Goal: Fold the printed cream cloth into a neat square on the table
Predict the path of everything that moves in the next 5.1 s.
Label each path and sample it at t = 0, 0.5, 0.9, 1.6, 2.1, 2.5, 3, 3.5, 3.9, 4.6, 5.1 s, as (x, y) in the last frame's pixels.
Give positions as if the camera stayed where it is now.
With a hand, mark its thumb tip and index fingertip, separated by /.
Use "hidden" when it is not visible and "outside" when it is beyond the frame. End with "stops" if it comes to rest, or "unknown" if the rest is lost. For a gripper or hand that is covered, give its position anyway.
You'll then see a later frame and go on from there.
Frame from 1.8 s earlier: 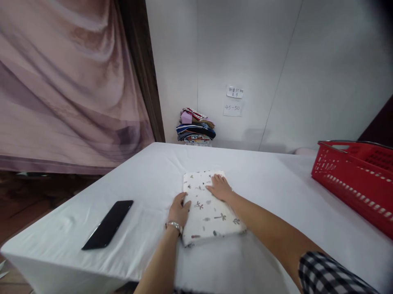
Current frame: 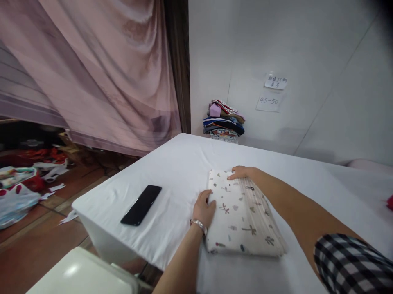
folded printed cream cloth: (238, 212) (239, 199) (240, 188) (242, 188) (241, 185) (246, 185) (241, 183) stops
left hand: (212, 203)/(212, 192) (214, 199)/(209, 190) (213, 199)/(210, 190) (211, 198)/(210, 188) (208, 192)/(209, 186) (228, 195)/(226, 187) (259, 199)/(254, 198) (255, 197)/(254, 202) (254, 197)/(253, 201) (259, 192)/(255, 200) (232, 185)/(226, 178)
right hand: (229, 179)/(230, 171) (233, 169)/(235, 163) (254, 168)/(258, 171) (267, 209)/(266, 195) (256, 234)/(247, 217) (271, 210)/(267, 200) (271, 211)/(268, 197) (263, 194)/(263, 200) (262, 193)/(264, 200) (258, 194)/(263, 203) (264, 198)/(271, 205)

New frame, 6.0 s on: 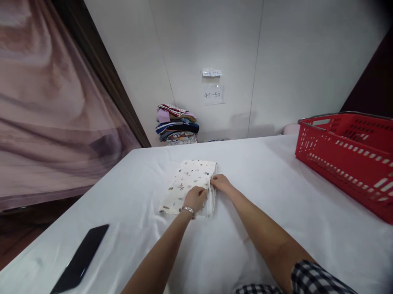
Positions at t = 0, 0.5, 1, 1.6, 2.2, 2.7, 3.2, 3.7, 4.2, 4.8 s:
left hand: (205, 190)/(206, 193) (185, 185)/(181, 179) (184, 178)/(178, 174) (193, 167)/(188, 162) (195, 168)/(189, 163) (214, 189)/(211, 179) (224, 224)/(218, 201) (183, 220)/(187, 207) (168, 213)/(164, 204) (168, 207)/(166, 198)
right hand: (211, 182)/(213, 185) (214, 180)/(215, 183) (214, 173)/(213, 174) (213, 168)/(213, 169) (216, 168)/(216, 170) (217, 165)/(216, 167) (207, 186)/(205, 177) (199, 216)/(196, 201) (204, 222)/(196, 212) (208, 217)/(199, 208)

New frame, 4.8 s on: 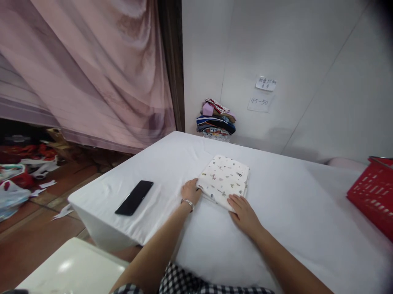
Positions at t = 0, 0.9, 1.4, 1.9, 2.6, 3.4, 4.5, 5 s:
folded printed cream cloth: (224, 180) (224, 181) (222, 182) (222, 184) (223, 185) (235, 188) stops
left hand: (198, 188)/(198, 180) (201, 182)/(202, 175) (211, 191)/(209, 182) (209, 191)/(209, 182) (208, 188)/(207, 181) (208, 189)/(205, 183) (224, 205)/(225, 202) (224, 201)/(225, 205)
right hand: (233, 211)/(227, 200) (234, 213)/(225, 202) (215, 174)/(217, 163) (223, 167)/(226, 161) (229, 164)/(233, 162) (258, 187)/(265, 191) (256, 206)/(249, 204) (254, 205)/(249, 204)

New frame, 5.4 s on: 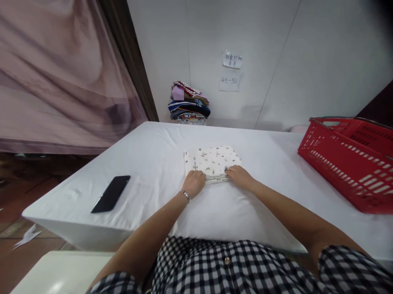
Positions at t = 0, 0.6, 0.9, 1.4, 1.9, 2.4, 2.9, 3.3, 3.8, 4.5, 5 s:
left hand: (202, 179)/(204, 181) (203, 174)/(203, 177) (204, 177)/(205, 180) (206, 183)/(209, 178) (206, 178)/(205, 178) (206, 184)/(208, 178) (201, 179)/(207, 174) (200, 180)/(206, 176) (200, 184)/(206, 177) (192, 184)/(204, 177) (188, 180)/(187, 170)
right hand: (231, 175)/(226, 175) (229, 176)/(224, 174) (233, 175)/(227, 174) (232, 178)/(227, 176) (232, 175)/(227, 174) (233, 179)/(227, 175) (236, 175)/(227, 171) (236, 177)/(228, 172) (240, 179)/(229, 174) (241, 176)/(229, 172) (243, 166)/(241, 159)

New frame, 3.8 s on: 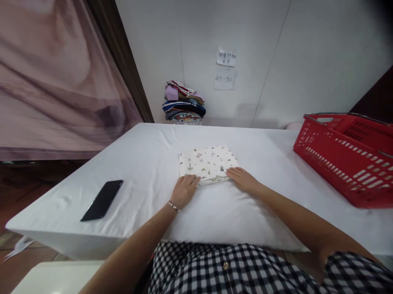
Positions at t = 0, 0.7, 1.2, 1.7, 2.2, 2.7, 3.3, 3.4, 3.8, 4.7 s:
folded printed cream cloth: (207, 164) (208, 164) (208, 165) (208, 165) (208, 168) (215, 180) (213, 177) (209, 175) (207, 178) (206, 177)
left hand: (195, 186)/(201, 178) (188, 186)/(199, 178) (183, 183)/(182, 172) (188, 173)/(181, 174) (187, 176)/(177, 172) (181, 185)/(185, 181) (170, 167)/(170, 169) (170, 157)/(168, 165) unknown
right hand: (236, 179)/(225, 174) (237, 176)/(225, 172) (238, 166)/(237, 159) (232, 164)/(233, 167) (234, 167)/(240, 157) (248, 170)/(243, 164) (256, 168)/(256, 157) (250, 159)/(249, 153) (226, 155)/(227, 156) (227, 153)/(228, 153)

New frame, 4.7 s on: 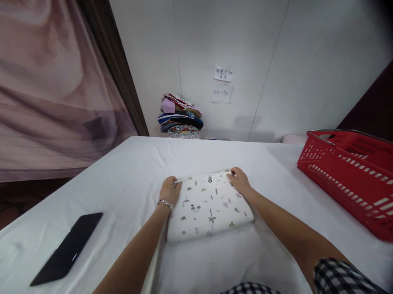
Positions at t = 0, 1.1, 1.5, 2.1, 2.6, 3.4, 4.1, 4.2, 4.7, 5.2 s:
left hand: (179, 183)/(177, 180) (178, 180)/(177, 182) (205, 195)/(202, 182) (205, 192)/(199, 180) (200, 191)/(191, 179) (178, 201)/(169, 197) (174, 202)/(170, 200) (172, 208)/(171, 208) (175, 224)/(168, 230) (173, 224)/(168, 228)
right hand: (230, 174)/(231, 173) (227, 169)/(231, 176) (227, 169)/(231, 175) (208, 187)/(210, 174) (212, 186)/(213, 175) (239, 193)/(240, 184) (235, 202)/(238, 188) (230, 203)/(231, 187) (202, 218)/(201, 203) unknown

